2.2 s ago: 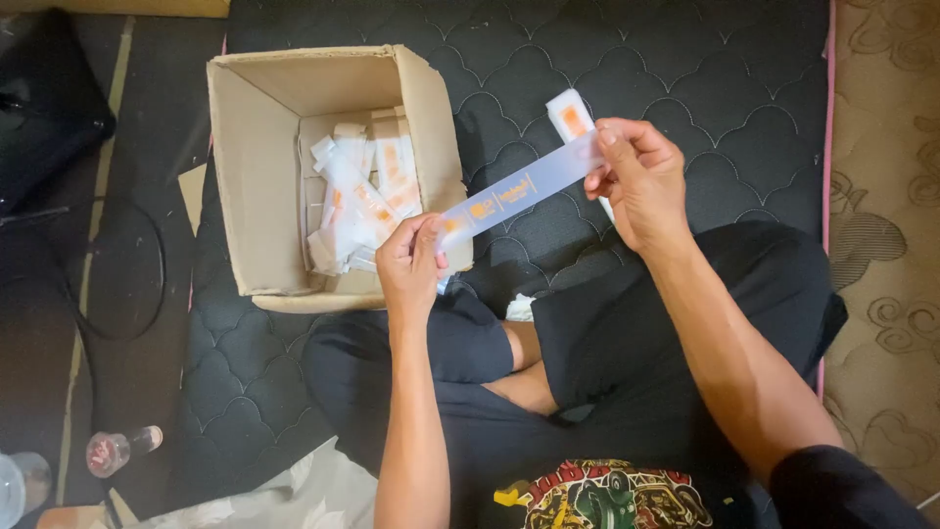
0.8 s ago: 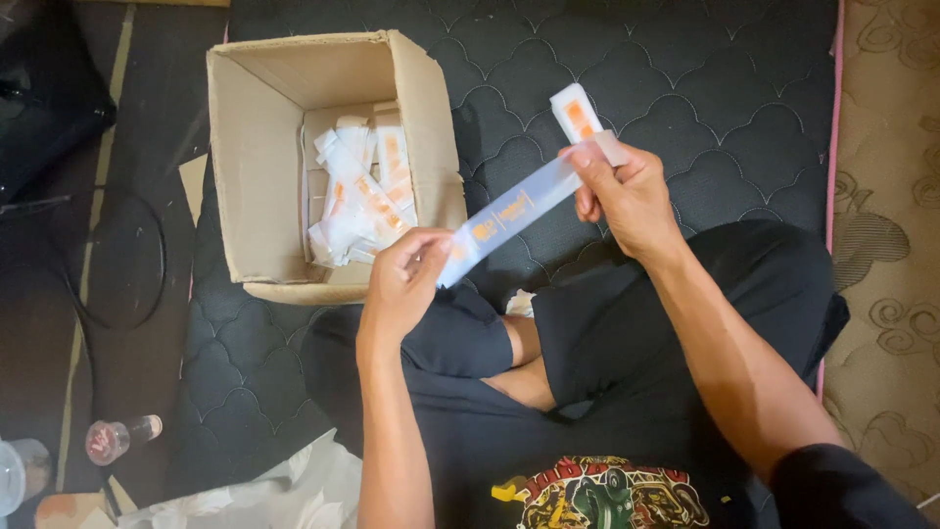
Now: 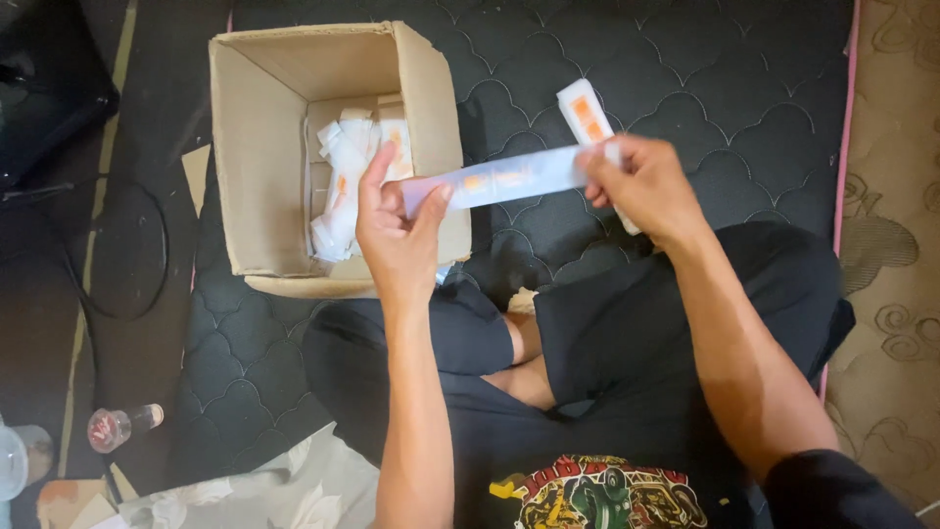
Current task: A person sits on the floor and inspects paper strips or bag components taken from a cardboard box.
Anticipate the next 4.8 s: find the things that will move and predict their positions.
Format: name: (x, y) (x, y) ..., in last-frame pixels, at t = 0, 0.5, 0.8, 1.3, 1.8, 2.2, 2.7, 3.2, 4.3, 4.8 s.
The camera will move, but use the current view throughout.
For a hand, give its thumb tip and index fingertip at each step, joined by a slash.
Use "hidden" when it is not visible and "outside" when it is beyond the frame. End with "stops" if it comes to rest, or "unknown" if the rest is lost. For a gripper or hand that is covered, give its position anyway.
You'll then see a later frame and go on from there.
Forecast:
translucent plastic strip with orange print: (508, 178) (535, 242) (536, 241) (472, 234) (498, 289) (529, 236) (528, 215) (516, 199) (530, 241) (474, 220)
left hand: (441, 186)/(387, 142) (496, 205)/(501, 193) (507, 205)/(526, 194) (423, 155)/(454, 146) (521, 205)/(543, 226) (511, 251)/(521, 247) (479, 251)/(488, 247) (455, 239)/(452, 223) (527, 230)/(515, 220) (434, 180)/(457, 189)
right hand: (584, 160)/(582, 167) (521, 230)/(520, 236) (518, 219)/(522, 235) (500, 287)/(508, 312) (539, 198)/(508, 192) (589, 142)/(558, 149) (538, 192)/(544, 191) (586, 158)/(595, 146) (521, 225)/(509, 219) (515, 262)/(506, 261)

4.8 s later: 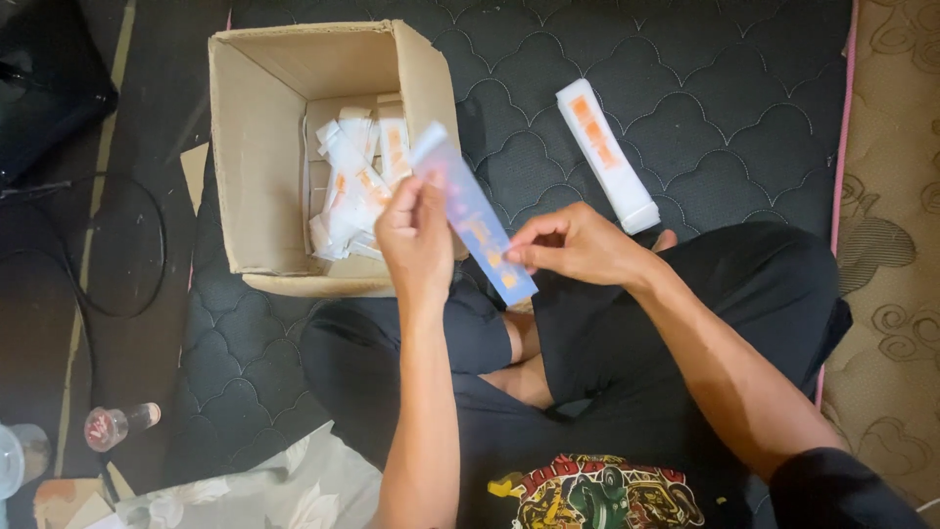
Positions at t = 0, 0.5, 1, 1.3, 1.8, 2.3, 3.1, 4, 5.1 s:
translucent plastic strip with orange print: (473, 217) (470, 228) (535, 198) (534, 194) (551, 202) (594, 172) (575, 144) (615, 137) (614, 150)
left hand: (433, 177)/(456, 186) (477, 190)/(471, 192) (524, 238)/(499, 188) (495, 241)/(478, 204) (513, 253)/(483, 256) (509, 239)/(508, 217) (547, 151)/(573, 166) (593, 172)/(564, 152) (597, 168)/(578, 141)
right hand: (514, 260)/(505, 259) (515, 246)/(507, 239) (572, 169)/(569, 156) (600, 146)/(602, 131) (604, 147)/(612, 116) (619, 138)/(628, 99) (635, 150)/(641, 144) (636, 139)/(632, 132) (631, 147)/(620, 128)

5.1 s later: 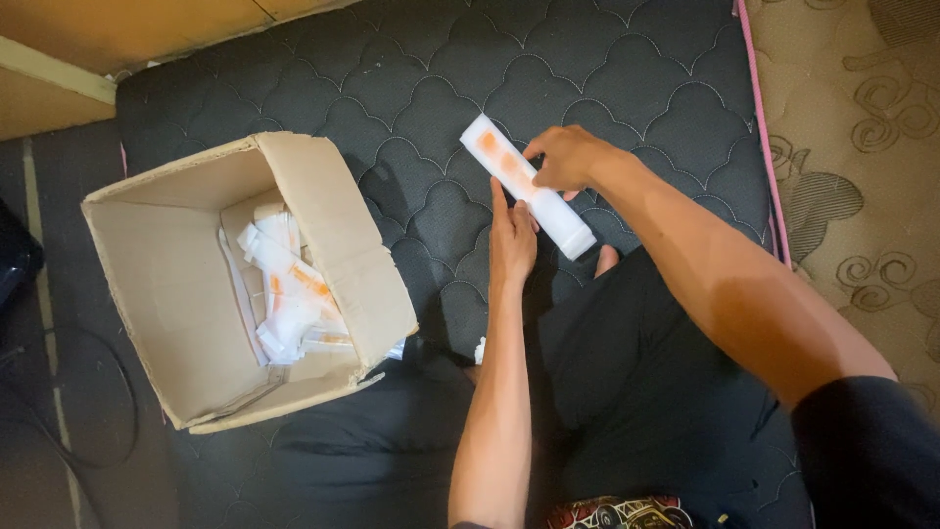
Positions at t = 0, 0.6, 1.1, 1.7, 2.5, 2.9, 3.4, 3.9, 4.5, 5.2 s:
translucent plastic strip with orange print: (297, 273) (297, 273) (297, 273) (297, 273) (297, 273) (306, 273) (316, 273) (317, 284) (338, 279) (452, 258)
left hand: (516, 206)/(492, 181) (517, 207)/(492, 182) (464, 227)/(462, 205) (466, 188)/(448, 172) (466, 154)/(445, 130) (248, 232)/(249, 204) (388, 285)/(359, 289) (364, 294)/(364, 297) (357, 302)/(350, 296) (412, 306)/(420, 291)
right hand: (541, 180)/(527, 160) (544, 177)/(527, 160) (512, 209)/(524, 150) (531, 233)/(547, 161) (530, 224)/(555, 160) (378, 304)/(359, 254) (358, 365)/(347, 277) (350, 367)/(341, 275) (361, 362)/(351, 272) (530, 166)/(470, 191)

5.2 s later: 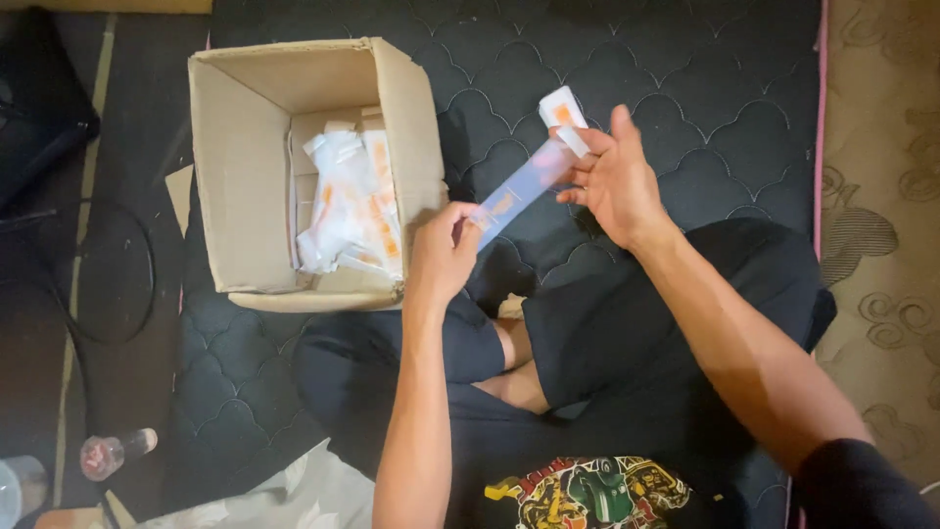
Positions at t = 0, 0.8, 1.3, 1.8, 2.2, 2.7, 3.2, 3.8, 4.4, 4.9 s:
translucent plastic strip with orange print: (520, 190) (521, 197) (530, 187) (538, 177) (541, 202) (540, 213) (545, 190) (531, 186) (557, 200) (492, 201)
left hand: (473, 224)/(482, 215) (460, 225)/(467, 225) (468, 221)/(470, 219) (465, 220)/(468, 218) (504, 255)/(487, 224) (511, 211)/(528, 207) (482, 232)/(486, 225) (444, 219)/(451, 211) (488, 216)/(497, 211) (409, 240)/(420, 236)
right hand: (623, 110)/(552, 131) (577, 148)/(573, 147) (593, 133)/(585, 136) (566, 156)/(567, 160) (601, 155)/(586, 109) (554, 164)/(553, 160) (599, 124)/(595, 125) (598, 128)/(595, 130) (499, 230)/(492, 193) (572, 150)/(553, 145)

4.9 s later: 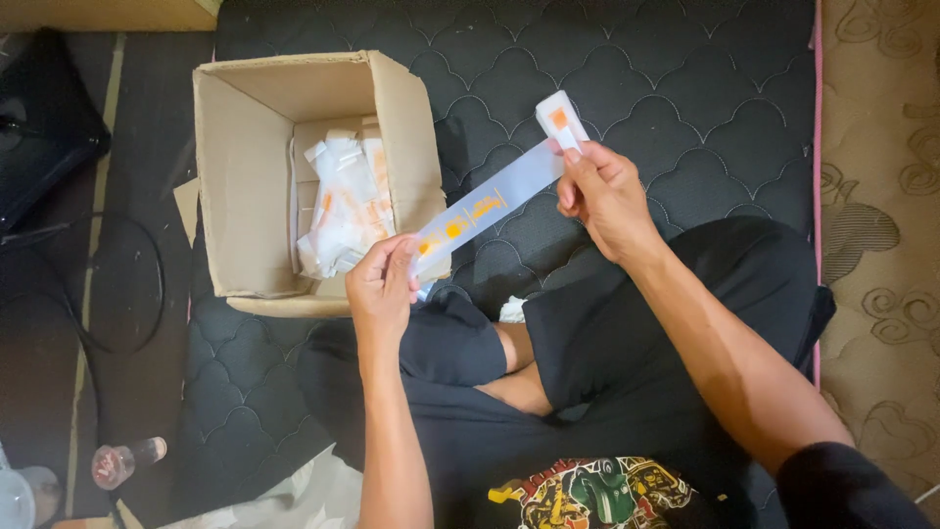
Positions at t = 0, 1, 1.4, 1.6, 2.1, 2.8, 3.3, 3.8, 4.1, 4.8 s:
translucent plastic strip with orange print: (489, 203) (510, 204) (508, 237) (512, 239) (498, 267) (486, 272) (467, 252) (515, 290) (536, 251) (544, 196)
left hand: (409, 242)/(420, 239) (431, 238)/(432, 230) (471, 201)/(465, 177) (473, 204)/(473, 189) (430, 210)/(460, 172) (407, 205)/(456, 171) (448, 210)/(465, 208) (510, 230)/(535, 240) (543, 267)/(555, 263) (478, 248)/(490, 245)
right hand: (568, 150)/(549, 146) (586, 159)/(579, 149) (509, 222)/(497, 218) (513, 212)/(506, 207) (499, 250)/(496, 238) (488, 272)/(486, 267) (501, 239)/(503, 235) (507, 223)/(496, 233) (549, 163)/(534, 166) (491, 255)/(480, 223)

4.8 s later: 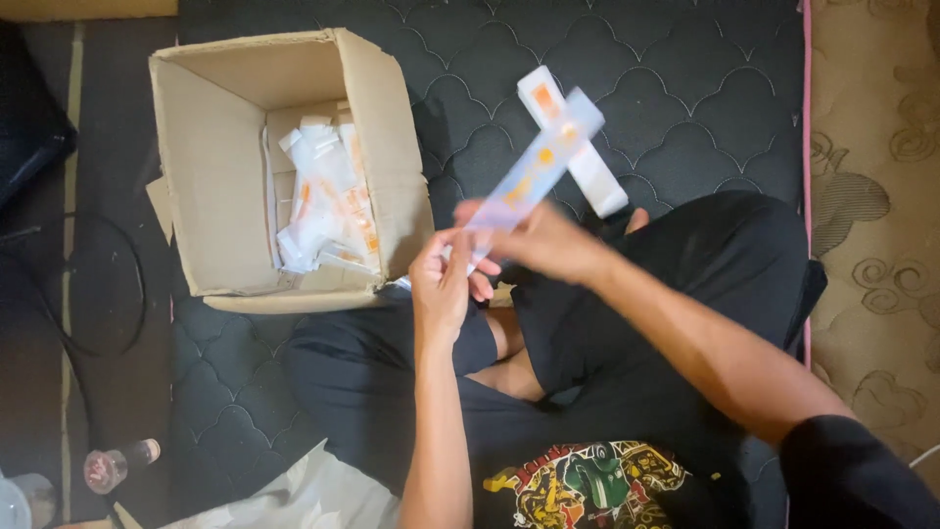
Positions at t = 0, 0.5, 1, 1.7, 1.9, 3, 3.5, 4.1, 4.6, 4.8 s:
translucent plastic strip with orange print: (529, 179) (471, 202) (473, 201) (479, 210) (471, 232) (476, 192) (546, 180) (473, 191) stops
left hand: (462, 236)/(475, 232) (400, 233)/(410, 225) (394, 230)/(403, 227) (386, 209)/(353, 171) (497, 190)/(497, 178) (394, 227)/(407, 214) (454, 220)/(470, 206) (381, 236)/(400, 224) stops
right hand: (475, 243)/(463, 209) (523, 157)/(512, 148) (541, 164)/(527, 144) (558, 141)/(543, 130) (533, 171)/(515, 161) (567, 127)/(555, 113) (458, 233)/(464, 259) (556, 136)/(532, 141) stops

